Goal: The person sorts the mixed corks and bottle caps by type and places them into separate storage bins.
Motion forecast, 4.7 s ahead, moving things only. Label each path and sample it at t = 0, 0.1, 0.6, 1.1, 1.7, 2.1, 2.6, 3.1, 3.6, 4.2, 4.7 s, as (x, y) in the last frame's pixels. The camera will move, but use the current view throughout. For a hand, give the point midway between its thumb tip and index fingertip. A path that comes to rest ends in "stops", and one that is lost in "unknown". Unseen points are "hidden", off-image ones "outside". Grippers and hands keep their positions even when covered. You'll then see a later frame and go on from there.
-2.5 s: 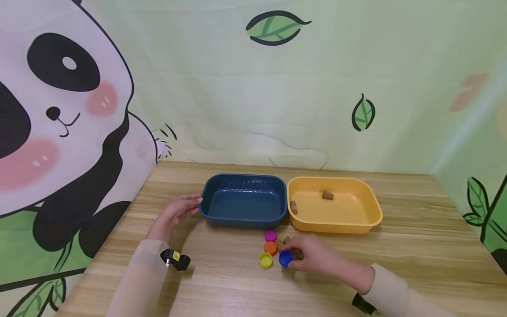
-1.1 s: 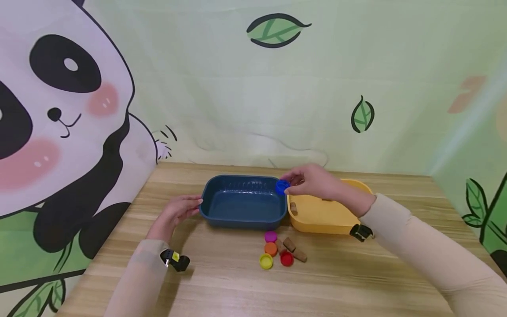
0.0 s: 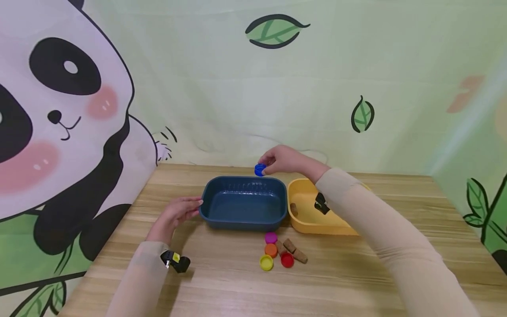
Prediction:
blue bottle cap: (260, 170) (257, 170) (246, 175) (247, 183) (248, 193) (248, 197) (250, 201) stops
right hand: (258, 169) (255, 169) (245, 172) (245, 180) (246, 190) (246, 193) (247, 196) (247, 200) (248, 198) (252, 185) (255, 176)

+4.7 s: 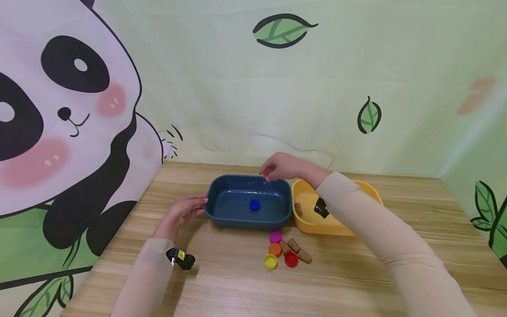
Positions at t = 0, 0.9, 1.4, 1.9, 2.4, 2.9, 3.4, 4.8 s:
right hand: (260, 176) (282, 196) (294, 215) (299, 233) (303, 243) (299, 248) (298, 249) (306, 248)

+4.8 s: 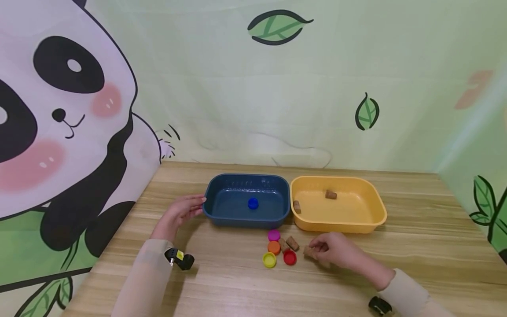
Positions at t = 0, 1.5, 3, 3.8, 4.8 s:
brown cork: (311, 253) (327, 229) (334, 188) (331, 171) (323, 176)
right hand: (305, 246) (321, 226) (328, 187) (323, 170) (315, 174)

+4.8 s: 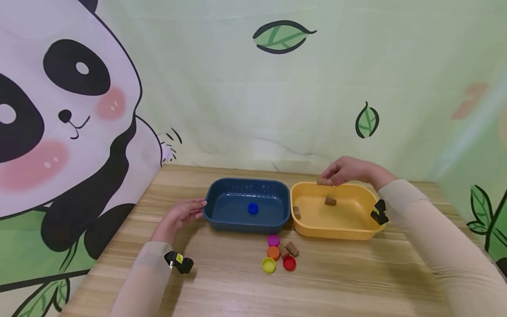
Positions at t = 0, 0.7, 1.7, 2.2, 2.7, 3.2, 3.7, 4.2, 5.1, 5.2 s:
brown cork: (323, 181) (319, 192) (317, 203) (315, 205) (315, 207) (315, 207) (316, 199) stops
right hand: (316, 180) (311, 190) (310, 200) (308, 202) (310, 204) (311, 203) (315, 198) (321, 186) (324, 189) (322, 194)

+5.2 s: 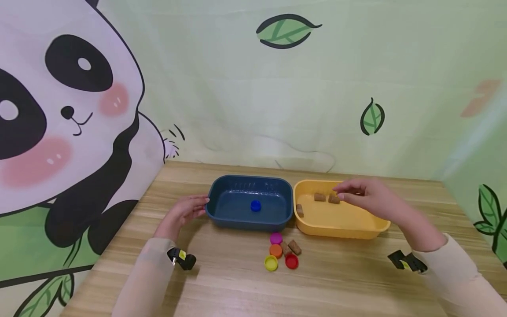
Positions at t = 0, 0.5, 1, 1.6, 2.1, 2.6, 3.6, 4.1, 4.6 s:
right hand: (326, 192) (313, 216) (303, 230) (295, 234) (293, 238) (290, 239) (288, 242) stops

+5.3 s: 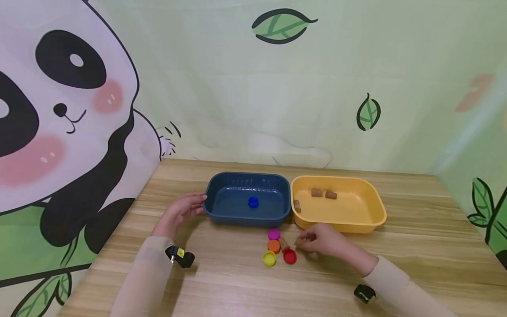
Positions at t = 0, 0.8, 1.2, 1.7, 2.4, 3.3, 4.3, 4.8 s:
brown cork: (300, 243) (323, 239) (334, 227) (340, 211) (345, 184) (341, 174) (327, 187) (324, 198)
right hand: (291, 239) (315, 234) (326, 222) (331, 208) (337, 182) (332, 173) (320, 185) (316, 195)

